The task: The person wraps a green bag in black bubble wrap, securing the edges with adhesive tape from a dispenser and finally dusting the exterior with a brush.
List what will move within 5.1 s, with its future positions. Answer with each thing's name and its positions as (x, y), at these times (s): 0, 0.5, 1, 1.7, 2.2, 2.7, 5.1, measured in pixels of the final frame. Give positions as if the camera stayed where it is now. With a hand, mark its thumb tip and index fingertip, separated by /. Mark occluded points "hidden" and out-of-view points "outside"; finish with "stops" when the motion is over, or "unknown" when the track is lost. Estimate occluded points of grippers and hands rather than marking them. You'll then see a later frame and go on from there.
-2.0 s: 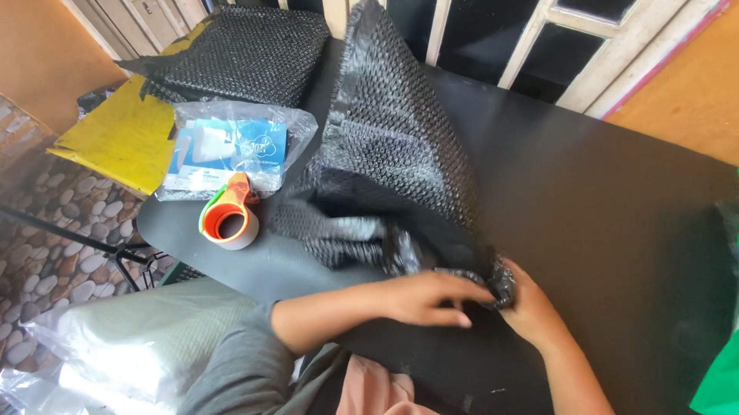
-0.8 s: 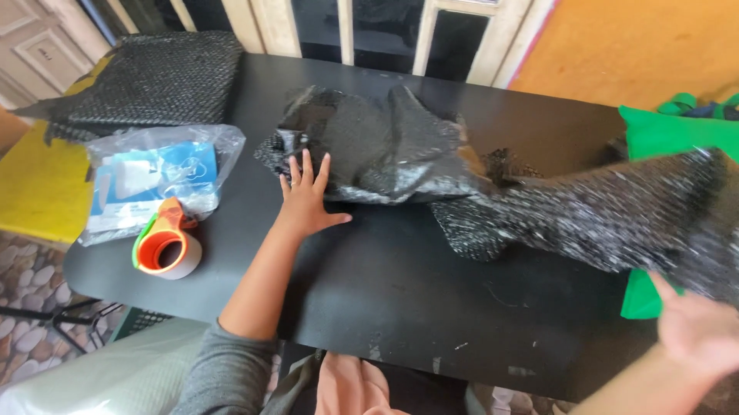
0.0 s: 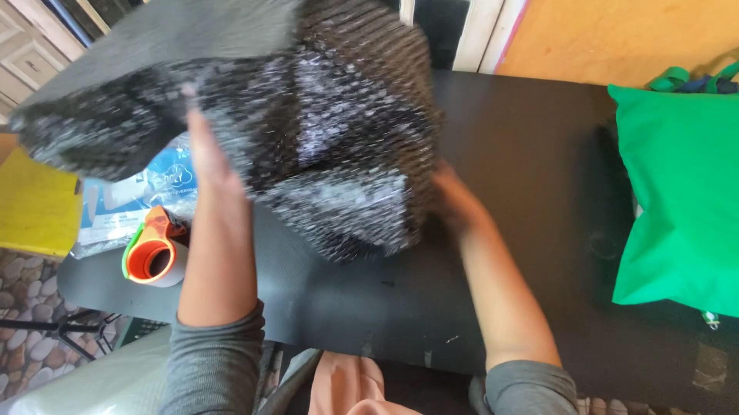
large black bubble wrap sheet: (277, 115) (210, 121) (345, 103) (340, 138) (325, 150) (349, 207) (297, 309)
green fabric bag: (687, 196) (687, 196) (687, 196) (687, 196) (687, 196) (687, 196) (494, 182)
left hand: (215, 95)/(241, 100) (74, 116)/(109, 127) (107, 64)/(92, 95) (142, 136)/(122, 123) (101, 179)/(59, 163) (92, 239)/(56, 225) (277, 214)/(276, 188)
right hand: (415, 171)/(419, 155) (459, 96)/(485, 70) (485, 265)/(526, 200) (510, 252)/(510, 223) (533, 234)/(537, 224) (573, 351)/(569, 342) (642, 272)/(643, 265)

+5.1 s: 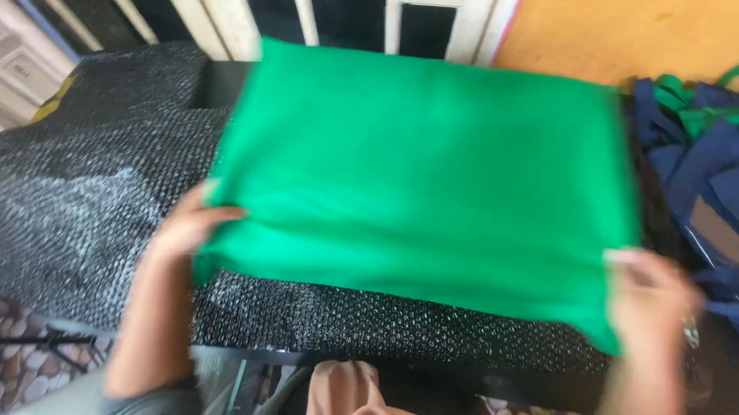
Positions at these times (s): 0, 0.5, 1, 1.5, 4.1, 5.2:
large black bubble wrap sheet: (266, 309) (510, 221) (401, 317) hidden (375, 309) (410, 301)
green fabric bag: (421, 184) (315, 189) (368, 195) (534, 210) (469, 193) (471, 169)
left hand: (242, 214)/(242, 187) (180, 199)/(150, 177) (236, 220)/(212, 187) (393, 261)/(368, 206) (225, 225)/(206, 208) (331, 252)/(339, 223)
right hand: (616, 263)/(617, 256) (624, 256)/(664, 261) outside unknown

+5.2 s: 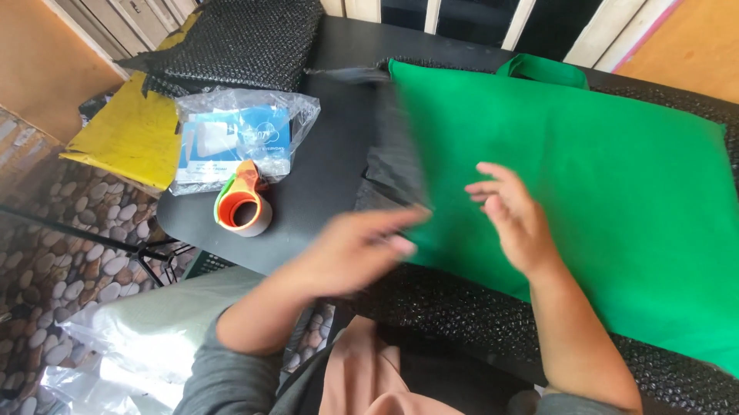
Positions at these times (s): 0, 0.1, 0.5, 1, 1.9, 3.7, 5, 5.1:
large black bubble wrap sheet: (462, 311) (470, 314) (400, 203) (375, 186) (399, 136) (707, 261) (514, 196) (515, 194)
left hand: (406, 244)/(417, 216) (448, 277)/(457, 246) (436, 289)/(449, 243) (339, 64)/(354, 89) outside (399, 180)/(398, 139) (419, 153)/(430, 144) (420, 153)/(431, 135)
right hand: (481, 204)/(478, 171) (468, 199)/(486, 160) (438, 202)/(429, 188) (404, 225)/(415, 178) (402, 213)/(412, 173) outside (489, 316)/(477, 275) (570, 309)/(583, 285)

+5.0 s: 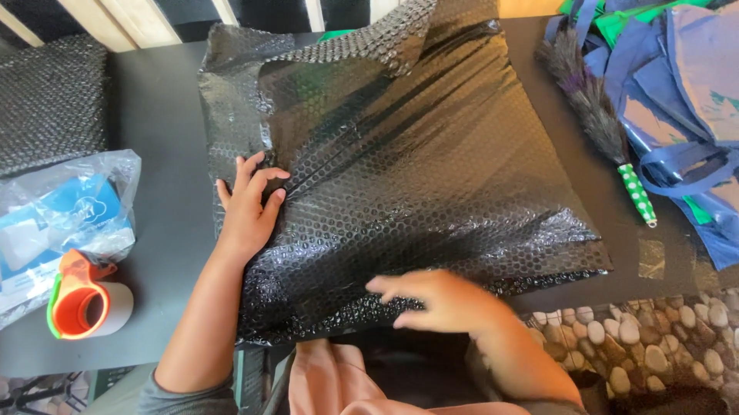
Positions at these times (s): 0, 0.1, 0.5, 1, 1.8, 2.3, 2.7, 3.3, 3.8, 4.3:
large black bubble wrap sheet: (393, 184) (394, 182) (387, 196) (395, 206) (367, 186) (366, 176) (373, 169) (380, 184) (397, 189) (414, 195)
left hand: (278, 191)/(284, 178) (278, 191)/(282, 168) (278, 193)/(274, 163) (283, 202)/(280, 173) (281, 210)/(282, 182) (282, 203)/(285, 174) (282, 194)/(284, 168) (286, 203)/(285, 172) (296, 205)/(279, 176) (289, 248)/(291, 206)
right hand: (404, 321)/(379, 288) (464, 280)/(466, 255) (589, 280)/(582, 243) (585, 311)/(571, 287) (447, 30)/(464, 32) (431, 33)/(461, 39) outside/(401, 11) (280, 33)/(294, 37) (365, 288)/(342, 247) (356, 280)/(341, 256)

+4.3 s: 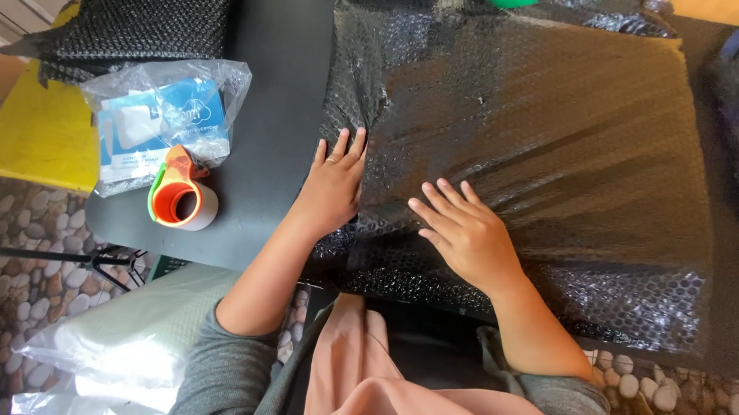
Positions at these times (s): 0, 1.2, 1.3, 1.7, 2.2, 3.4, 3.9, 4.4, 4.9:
large black bubble wrap sheet: (508, 161) (509, 154) (505, 158) (512, 153) (527, 123) (534, 127) stops
orange tape dispenser: (181, 195) (181, 195) (181, 195) (181, 195) (181, 195) (242, 244) (446, 276) stops
left hand: (356, 183)/(370, 143) (290, 281)/(291, 276) (285, 281)/(287, 273) (329, 230)/(303, 175) (370, 187)/(368, 135) (271, 285)/(227, 226) (439, 325)/(440, 247) (443, 311)/(431, 261) (435, 314)/(428, 311)
right hand: (416, 231)/(409, 203) (386, 231)/(381, 201) (386, 232)/(381, 202) (393, 235)/(381, 209) (405, 186)/(393, 164) (445, 295)/(431, 266) (467, 262)/(488, 238) (476, 255)/(482, 263) (478, 272)/(494, 276)

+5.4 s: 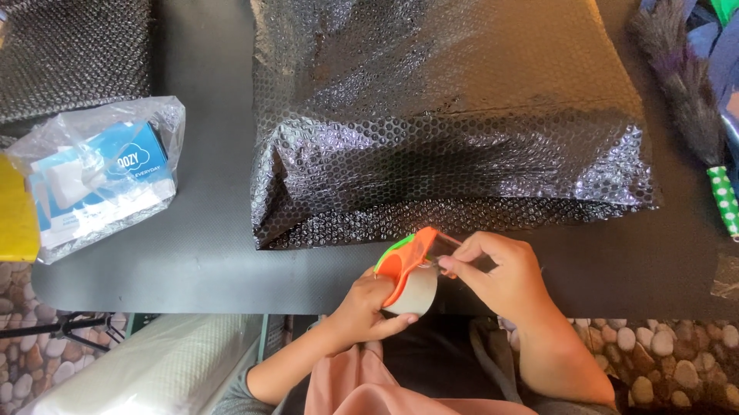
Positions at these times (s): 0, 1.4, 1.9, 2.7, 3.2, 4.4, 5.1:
large black bubble wrap sheet: (445, 101) (445, 101) (445, 101) (485, 68) (488, 67) (484, 71) (482, 78)
orange tape dispenser: (408, 273) (302, 277) (174, 247) (177, 237) stops
piece of clear tape: hidden (430, 249) (504, 47) (392, 7) (366, 28) (343, 5) (341, 21)
left hand: (416, 317)/(385, 308) (304, 324)/(303, 291) (201, 262)/(159, 257) (343, 94)/(347, 76) (348, 60)/(335, 64) (356, 71)/(351, 44) (356, 74)/(351, 51)
right hand: (443, 260)/(461, 267) (433, 230)/(450, 232) (451, 141)/(498, 74) (371, 73)/(383, 22) (362, 94)/(363, 43) (354, 5)/(364, 2) (348, 28)/(365, 3)

